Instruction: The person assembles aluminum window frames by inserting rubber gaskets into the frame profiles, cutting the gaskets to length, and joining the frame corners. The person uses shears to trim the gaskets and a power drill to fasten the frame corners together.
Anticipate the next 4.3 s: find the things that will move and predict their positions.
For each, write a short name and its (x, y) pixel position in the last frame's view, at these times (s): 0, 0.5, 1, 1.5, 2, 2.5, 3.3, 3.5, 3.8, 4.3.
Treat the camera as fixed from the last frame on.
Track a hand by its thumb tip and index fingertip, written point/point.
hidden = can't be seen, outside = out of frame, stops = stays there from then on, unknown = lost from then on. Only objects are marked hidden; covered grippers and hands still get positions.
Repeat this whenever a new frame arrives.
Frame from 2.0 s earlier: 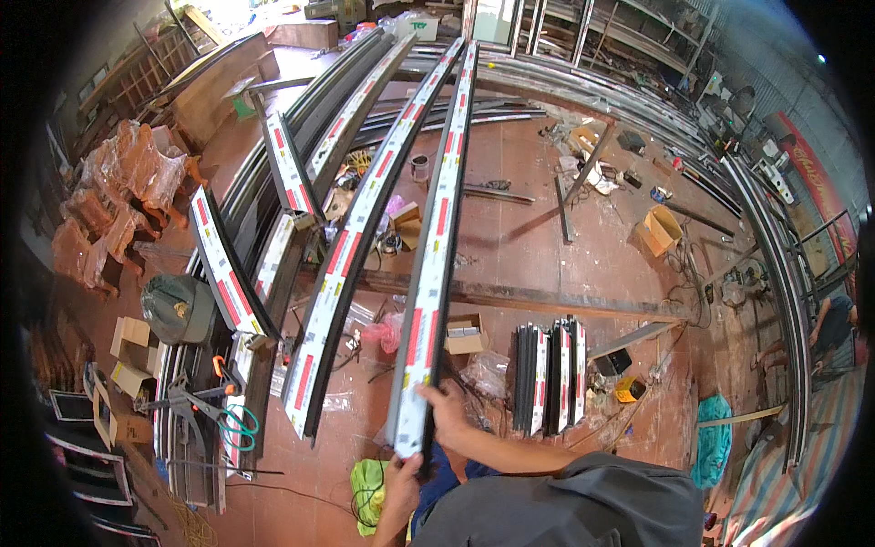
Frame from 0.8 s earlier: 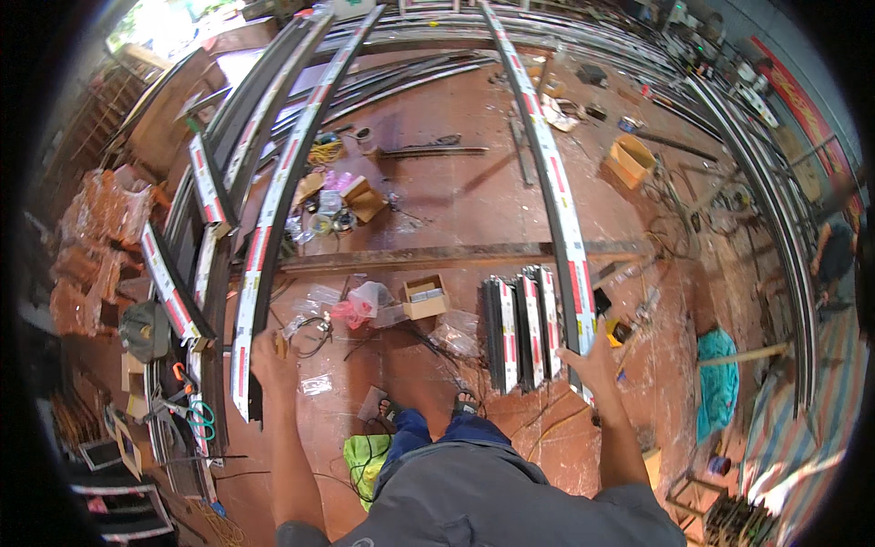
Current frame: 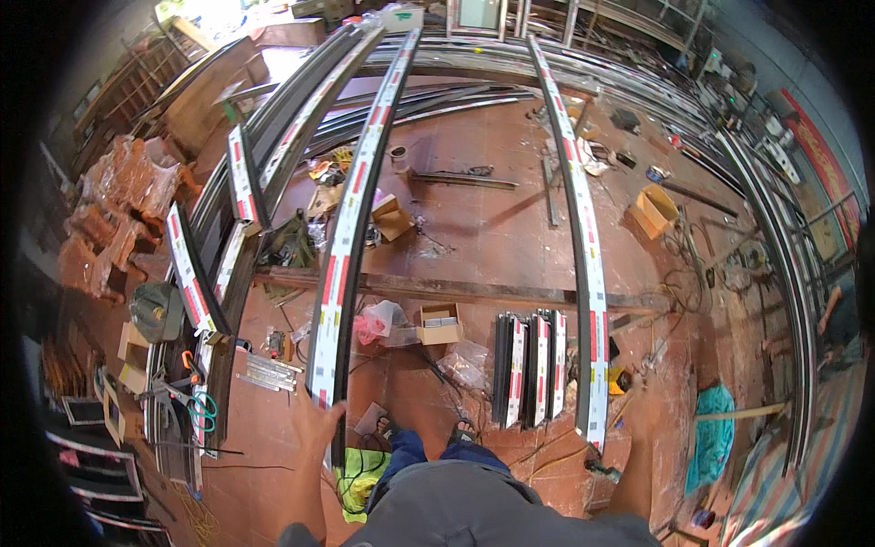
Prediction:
long aluminum profile with white label film: (353, 212) (335, 260) (248, 279) (250, 173) (432, 143) (497, 210) (476, 210) (458, 209) (395, 187) (388, 189)
left hand: (338, 414)/(301, 392) (346, 531)/(311, 510) (191, 541)/(153, 515) unknown
right hand: (631, 377)/(640, 366) (376, 315)/(374, 323) (278, 202)/(278, 205) (637, 93)/(619, 88) (721, 328)/(715, 293) (662, 532)/(668, 512) (501, 388)/(492, 379) (574, 398)/(595, 390) (576, 401)/(598, 380) (567, 412)/(605, 385)

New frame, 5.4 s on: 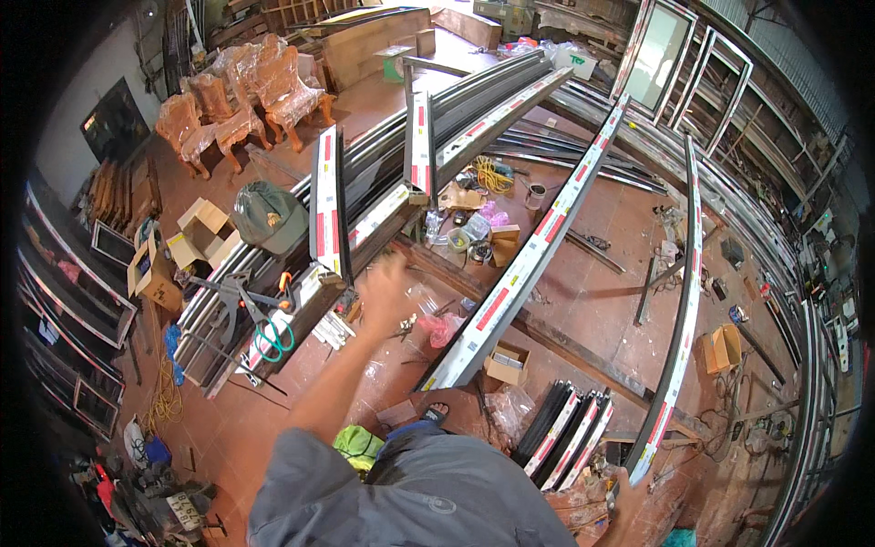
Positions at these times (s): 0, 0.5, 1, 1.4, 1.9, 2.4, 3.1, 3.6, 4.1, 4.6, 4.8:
long aluminum profile with white label film: (689, 298) (687, 305) (688, 355) (696, 406) (698, 455) (700, 471) (689, 478) (685, 480) stops
short mitered aluminum profile: (330, 205) (328, 209) (385, 208) (559, 449) (566, 536) (580, 536) (584, 533) stops
left hand: (426, 296)/(399, 259) (342, 205)/(312, 189) (375, 243)/(364, 190) (472, 485)/(501, 434) (496, 524)/(546, 503) (510, 523)/(560, 504) (518, 519)/(565, 499) (517, 516)/(566, 498) (523, 513)/(572, 494) stops
right hand: (625, 474)/(650, 467) (629, 482)/(636, 488) (630, 480)/(621, 485) (635, 495)/(621, 507) (621, 544)/(614, 536) outside/(613, 538) (614, 545)/(610, 539) stops

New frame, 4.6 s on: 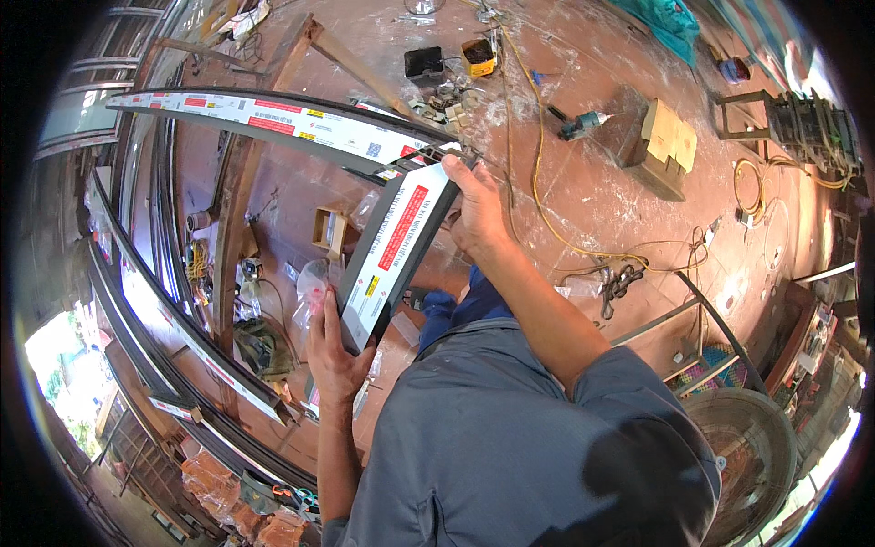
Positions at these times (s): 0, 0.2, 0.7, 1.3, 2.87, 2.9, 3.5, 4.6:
left hand: (370, 341)/(327, 292) (374, 342)/(330, 293) (374, 338)/(331, 294) (378, 338)/(334, 291) (382, 339)/(337, 295) (382, 338)/(337, 294) (386, 331)/(342, 291) (378, 338)/(336, 296)
right hand: (447, 159)/(445, 156) (449, 158)/(448, 155) (447, 159)/(446, 157) (442, 154)/(438, 152) (458, 147)/(437, 150) (466, 144)/(437, 148) (442, 128)/(434, 133) (462, 147)/(451, 153)

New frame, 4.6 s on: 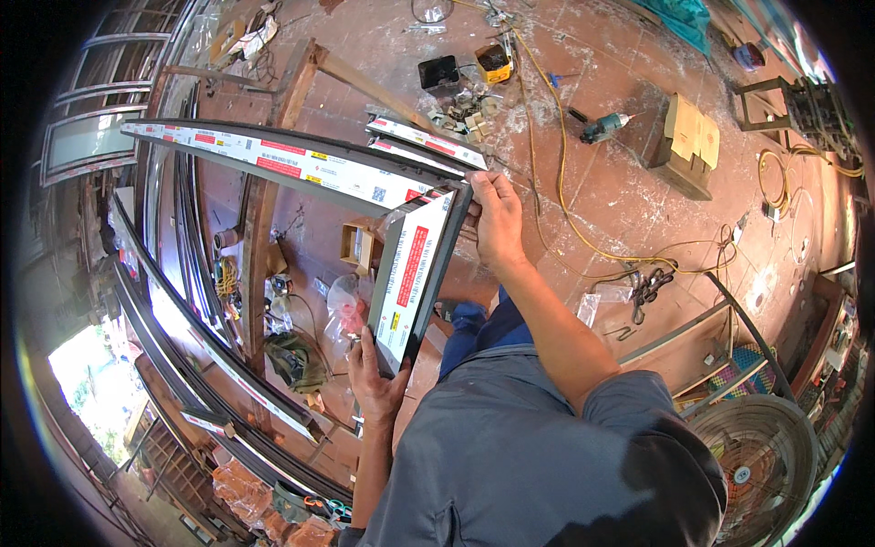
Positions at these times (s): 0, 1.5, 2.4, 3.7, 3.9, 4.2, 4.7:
long aluminum profile with white label film: (284, 159) (276, 165) (186, 169) stops
long aluminum profile with white label film: (189, 325) (189, 325) (189, 325) (201, 368) (205, 365) (207, 365) (238, 367)
short mitered aluminum profile: (412, 280) (402, 308) (391, 307) (367, 372) (364, 379) (360, 387) (355, 401)
left hand: (406, 364)/(363, 328) (386, 149)/(365, 152) (337, 313)/(346, 302) (351, 420)/(351, 414) (355, 418)/(356, 412) (358, 423)/(359, 417) (354, 426)/(356, 420)
right hand: (479, 174)/(468, 180) (407, 257)/(425, 243) (407, 244)/(419, 233) (289, 369)/(276, 391) (281, 375)/(280, 384) (292, 373)/(290, 387) (292, 378)/(291, 393)

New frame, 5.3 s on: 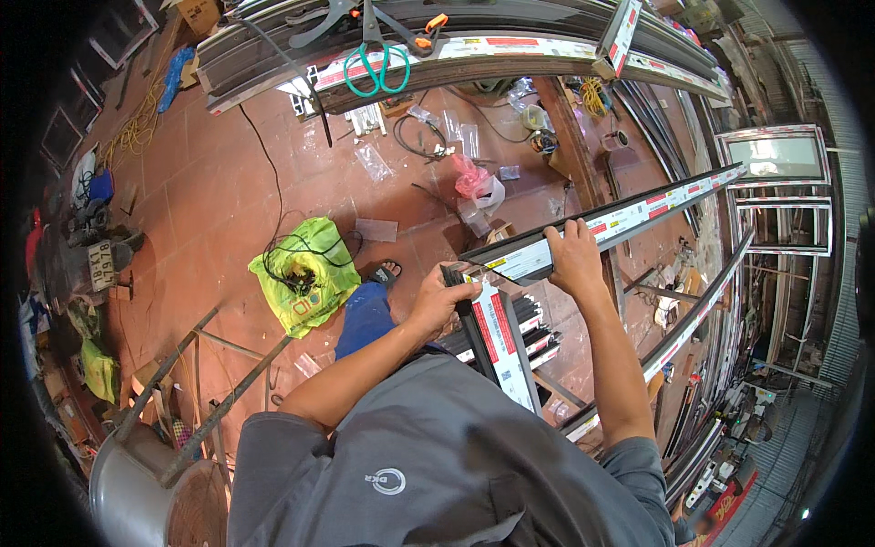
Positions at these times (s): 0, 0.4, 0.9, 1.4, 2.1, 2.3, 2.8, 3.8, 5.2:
long aluminum profile with white label film: (612, 223) (610, 223) (606, 224) (600, 226) (601, 226) (598, 226) (597, 226) (598, 235) (595, 221)
left hand: (479, 288)/(467, 269) (482, 284)/(470, 268) (479, 287)/(469, 267) (479, 288)/(470, 270) (484, 286)/(472, 271) (485, 283)/(473, 269) (486, 280)/(472, 267) (455, 234)/(470, 240) (443, 268)/(442, 267)
right hand: (560, 267)/(553, 234) (559, 265)/(552, 233) (529, 284)/(548, 227) (508, 289)/(535, 237) (517, 290)/(532, 238) (516, 288)/(532, 236) (521, 287)/(534, 237) (588, 217)/(622, 213) (568, 285)/(586, 277)

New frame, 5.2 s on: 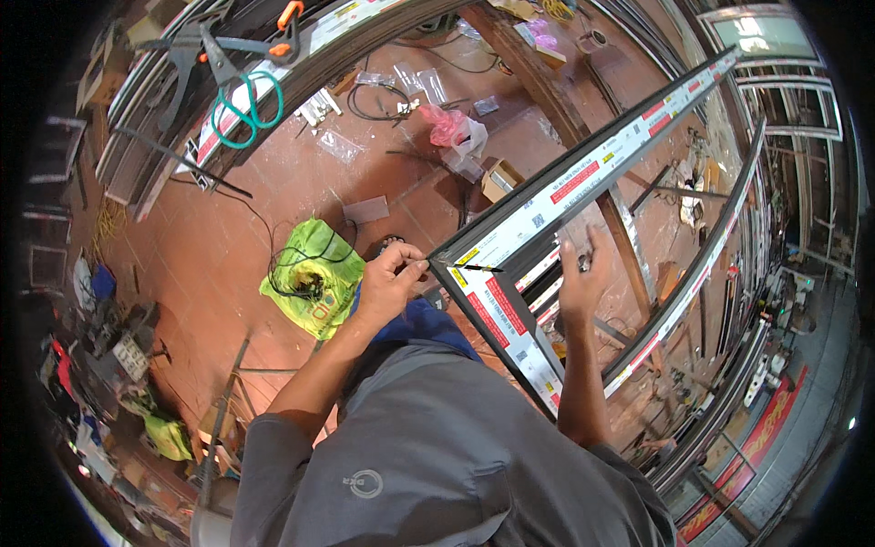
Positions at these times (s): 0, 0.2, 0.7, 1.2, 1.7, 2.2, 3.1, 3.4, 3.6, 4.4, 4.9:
long aluminum profile with white label film: (694, 280) (694, 280) (694, 280) (694, 280) (670, 341) (660, 351) (661, 346) (645, 336) (653, 399) (640, 323) (636, 301)
long aluminum profile with white label film: (581, 175) (588, 175) (581, 174) (574, 171) (569, 160) (597, 143) (672, 178) (697, 232) (705, 317) (707, 309) (706, 296)
short mitered aluminum profile: (520, 349) (518, 352) (515, 351) (509, 343) (504, 349) (499, 344) (509, 335) (513, 335) (547, 379) (541, 372) (528, 354)
left hand: (423, 263)/(421, 262) (431, 254)/(425, 248) (471, 215)/(465, 209) (496, 197)/(484, 203) (581, 159)/(567, 168) (580, 164)/(567, 173) (557, 120)/(543, 124) (598, 124)/(602, 90) (657, 224)/(657, 195) (668, 300)/(680, 261) (686, 271)/(681, 248)
right hand: (569, 245)/(590, 228) (538, 292)/(553, 273) (513, 237)/(515, 263) (510, 331)/(503, 315) (456, 329)/(441, 302) (452, 294)/(454, 252) (540, 418)/(544, 406) (538, 410)/(536, 407) (542, 411)/(539, 412) (560, 407)/(562, 406) (541, 400)/(543, 385)

